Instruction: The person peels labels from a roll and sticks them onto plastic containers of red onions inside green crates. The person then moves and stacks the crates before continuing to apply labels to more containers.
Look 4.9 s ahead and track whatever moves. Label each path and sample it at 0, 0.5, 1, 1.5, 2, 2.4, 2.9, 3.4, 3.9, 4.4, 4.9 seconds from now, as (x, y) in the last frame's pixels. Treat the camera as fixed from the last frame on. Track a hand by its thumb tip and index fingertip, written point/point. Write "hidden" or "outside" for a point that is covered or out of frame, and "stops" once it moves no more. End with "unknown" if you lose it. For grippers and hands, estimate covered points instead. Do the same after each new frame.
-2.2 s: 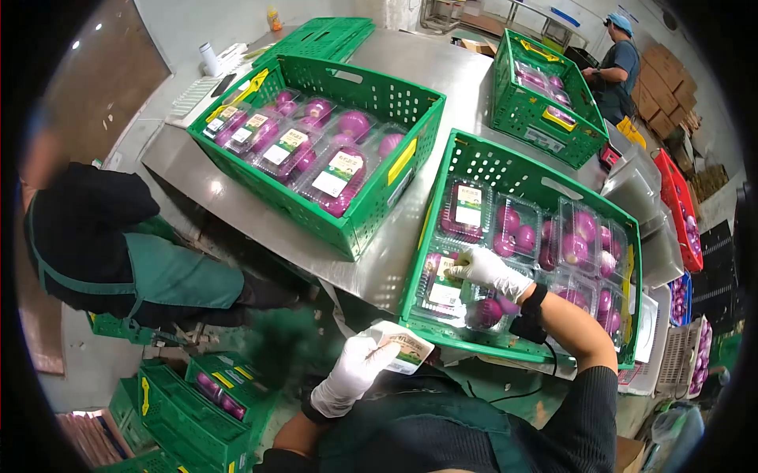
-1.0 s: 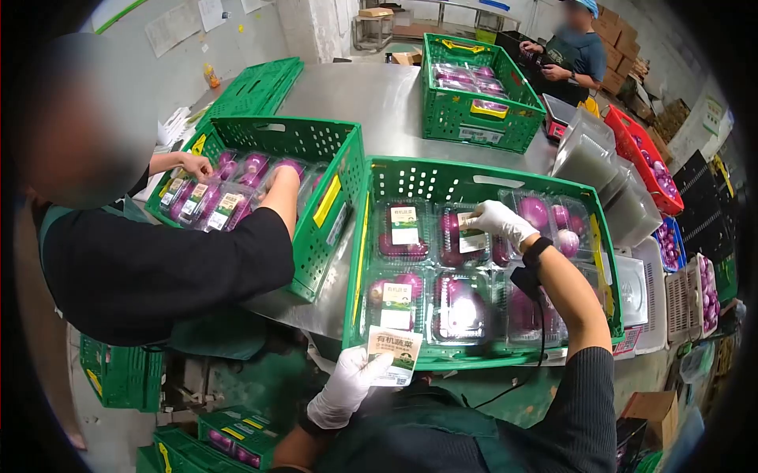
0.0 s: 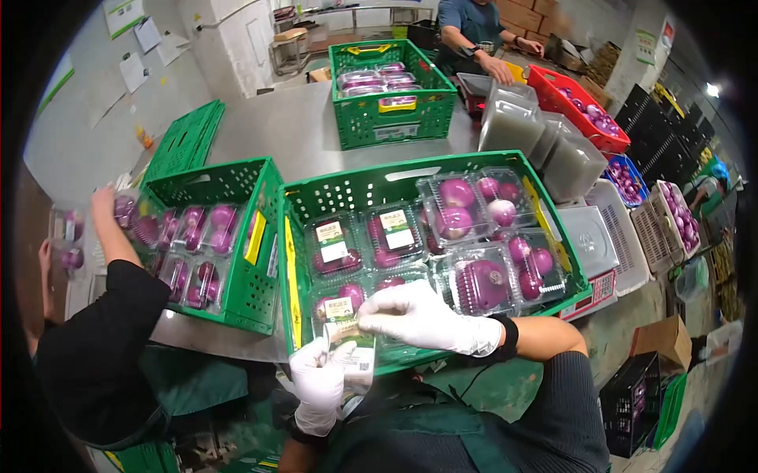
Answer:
strip of labels on white backing paper: (353, 361) (376, 362) (406, 358) (380, 356) (375, 349) (323, 374) (286, 362) (326, 369) (331, 369) (354, 365) (360, 363)
clear box of red onions: (452, 207) (452, 207) (452, 207) (452, 207) (448, 208) (426, 211) (320, 235) (326, 232) stops
green and white label: (347, 333) (376, 336) (429, 294) (462, 192) (454, 193) (424, 201) (317, 221) (324, 219) stops
green and white label: hidden hidden hidden hidden hidden hidden hidden (311, 317) (448, 184) (452, 212) (451, 218)
left hand: (353, 350)/(353, 336) (373, 343)/(375, 329) (403, 365)/(402, 342) (383, 359)/(389, 347) (373, 352)/(382, 343) (317, 366)/(326, 355) (280, 352)/(282, 337) (316, 357)/(310, 353) (333, 367)/(340, 354) (351, 361)/(360, 356) (354, 359)/(365, 355)
right hand: (366, 318)/(365, 319) (389, 336)/(387, 327) (452, 264)/(448, 257) (458, 187)/(465, 183) (449, 209)/(471, 195) (436, 200)/(433, 204) (338, 218)/(338, 225) (317, 300)/(316, 300) (445, 174)/(450, 179) (443, 212)/(453, 211) (444, 211)/(456, 195)

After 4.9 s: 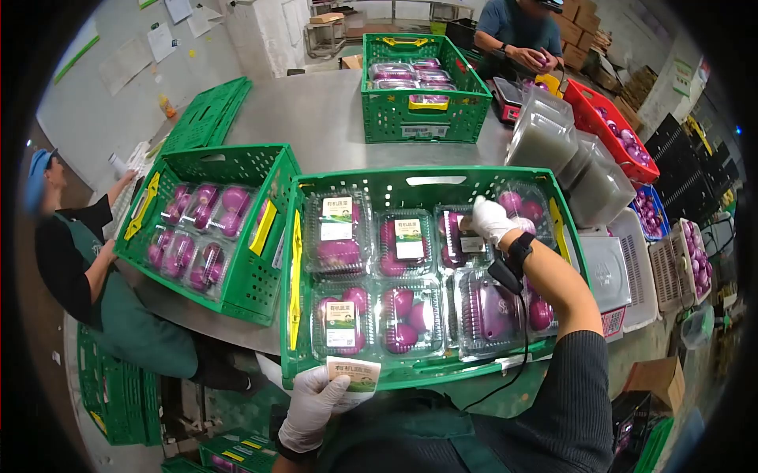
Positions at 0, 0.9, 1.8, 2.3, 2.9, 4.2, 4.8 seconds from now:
strip of labels on white backing paper: (352, 381) (296, 402) (288, 416) outside (271, 411) (279, 414) (324, 407)
clear box of red onions: (489, 310) (349, 333) (333, 323) stops
green and white label: hidden hidden (284, 405) (329, 332) (332, 324) stops
green and white label: hidden hidden hidden hidden (285, 393) (414, 316) (414, 316)
left hand: (346, 377)/(358, 372) (292, 400)/(302, 385) (309, 423)/(297, 399) outside (271, 392)/(271, 395) (275, 412)/(280, 413) (325, 404)/(319, 382)
right hand: (464, 225)/(479, 208) (357, 322)/(364, 289) (302, 372)/(299, 368) (318, 325)/(325, 312) (288, 389)/(284, 376) (414, 305)/(429, 294) (335, 388)/(336, 394)

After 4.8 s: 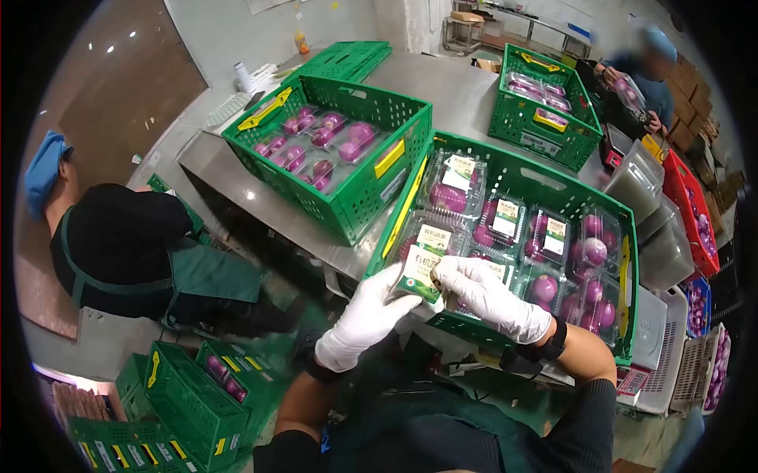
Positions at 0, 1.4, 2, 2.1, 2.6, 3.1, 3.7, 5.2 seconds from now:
strip of labels on white backing paper: (415, 290) (452, 419) (388, 348) (391, 348) (457, 362) (408, 373) (154, 434) (382, 379)
clear box of red onions: (592, 306) (592, 306) (592, 306) (592, 306) (593, 312) (585, 309) (506, 214) (506, 214)
green and white label: (420, 272) (557, 292) (544, 298) stops
left hand: (414, 290)/(420, 268) (429, 434)/(434, 414) (395, 360)/(395, 339) (398, 358)/(399, 341) (453, 371)/(456, 363) (411, 373)/(417, 362) (95, 433)/(86, 420) (369, 368)/(386, 363)
right hand: (442, 266)/(432, 281) (556, 284)/(559, 280) (543, 286)/(555, 283) (557, 277)/(568, 273) (598, 301)/(618, 285) (600, 287)/(594, 292) (539, 193)/(536, 196) (509, 195)/(521, 199)

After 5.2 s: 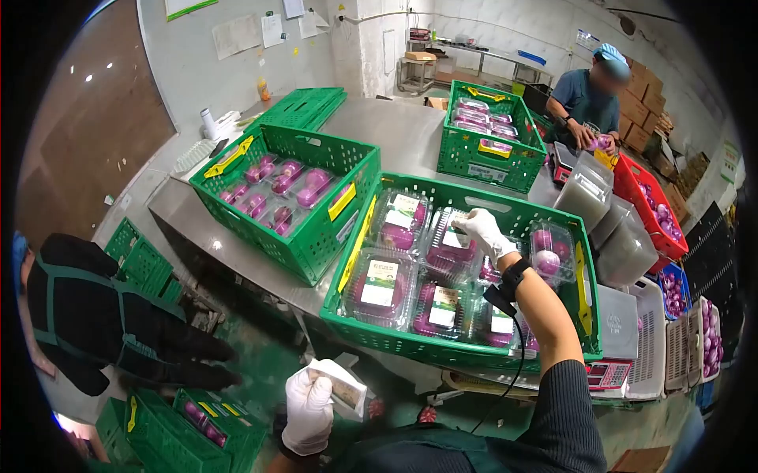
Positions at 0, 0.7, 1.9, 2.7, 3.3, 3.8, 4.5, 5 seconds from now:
strip of labels on white backing paper: (340, 389) (354, 381) (362, 333) (388, 379) (397, 399) (396, 382) (430, 371) (532, 320)
clear box of red onions: (550, 252) (548, 253) (510, 250) stops
green and white label: hidden hidden hidden (422, 365) (526, 238) (512, 243) stops
left hand: (326, 378)/(342, 376) (352, 388)/(349, 382) (355, 337)/(341, 348) (412, 401)/(376, 358) (391, 409)/(388, 405) (394, 381)/(400, 377) (418, 372)/(419, 358) (389, 386)/(342, 354)
right hand: (454, 224)/(466, 226) (544, 245)/(571, 238) (481, 262)/(477, 240) (437, 368)/(435, 353) (528, 228)/(535, 219) (511, 236)/(530, 223) (453, 385)/(450, 348) (625, 308)/(620, 290)

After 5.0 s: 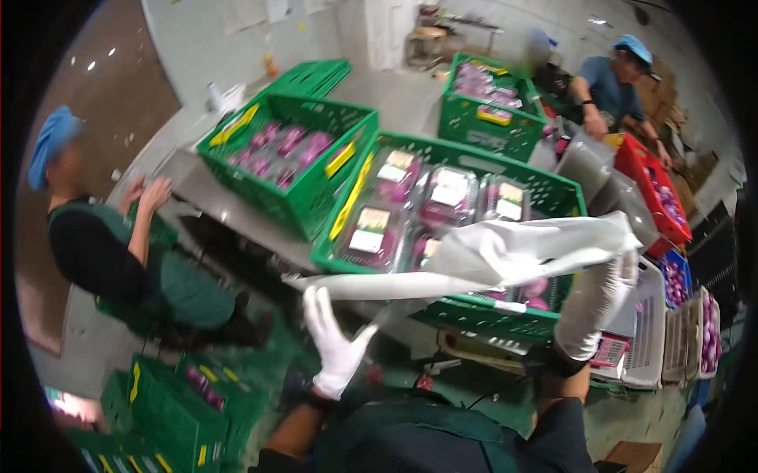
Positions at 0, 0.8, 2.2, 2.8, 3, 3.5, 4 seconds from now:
strip of labels on white backing paper: (509, 254) (462, 307) (461, 327) (430, 317) (435, 314) (437, 304) (457, 319)
green and white label: hidden hidden (479, 302) (546, 229) stops
left hand: (372, 329)/(325, 289) (371, 296)/(363, 272) (462, 344)/(456, 276) (433, 316)/(441, 314) (438, 310)/(443, 309) (439, 300)/(436, 303) (471, 341)/(455, 279)
right hand: (608, 246)/(602, 228) (632, 262)/(623, 242) (502, 285)/(497, 278) (542, 222)/(543, 222) (539, 223)/(543, 224) (513, 236)/(508, 227) (489, 290)/(488, 282)

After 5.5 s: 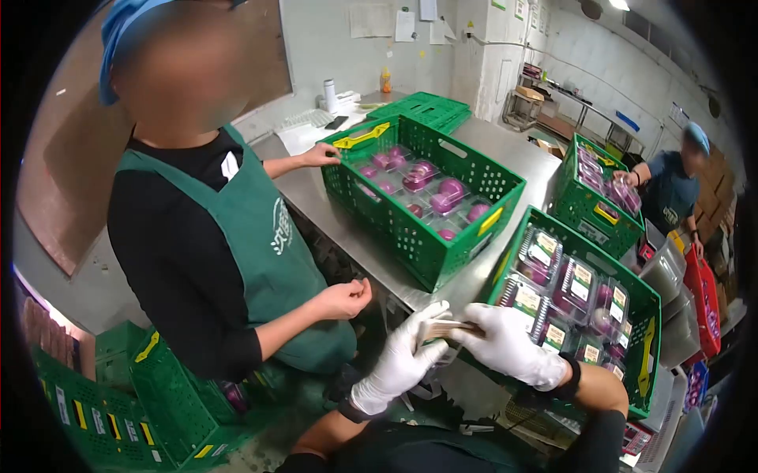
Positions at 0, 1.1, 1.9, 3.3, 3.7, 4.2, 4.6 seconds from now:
strip of labels on white backing paper: (435, 333) (357, 220) (328, 208) (342, 202) (339, 201) (342, 229) (308, 213)
green and white label: (448, 325) (434, 205) (369, 159) (368, 171) stops
green and white label: hidden hidden hidden (344, 201) (346, 193) (366, 160) (349, 205)
left hand: (444, 336)/(445, 315) (369, 207)/(372, 206) (329, 201)/(331, 197) (343, 200)/(349, 197) (342, 193)/(339, 199) (344, 224)/(349, 219) (311, 211)/(313, 208)
right hand: (460, 332)/(464, 321) (444, 201)/(442, 202) (371, 155)/(378, 161) (408, 176)/(419, 179) (373, 166)/(377, 169) (365, 160)/(365, 164) (344, 200)/(357, 196)

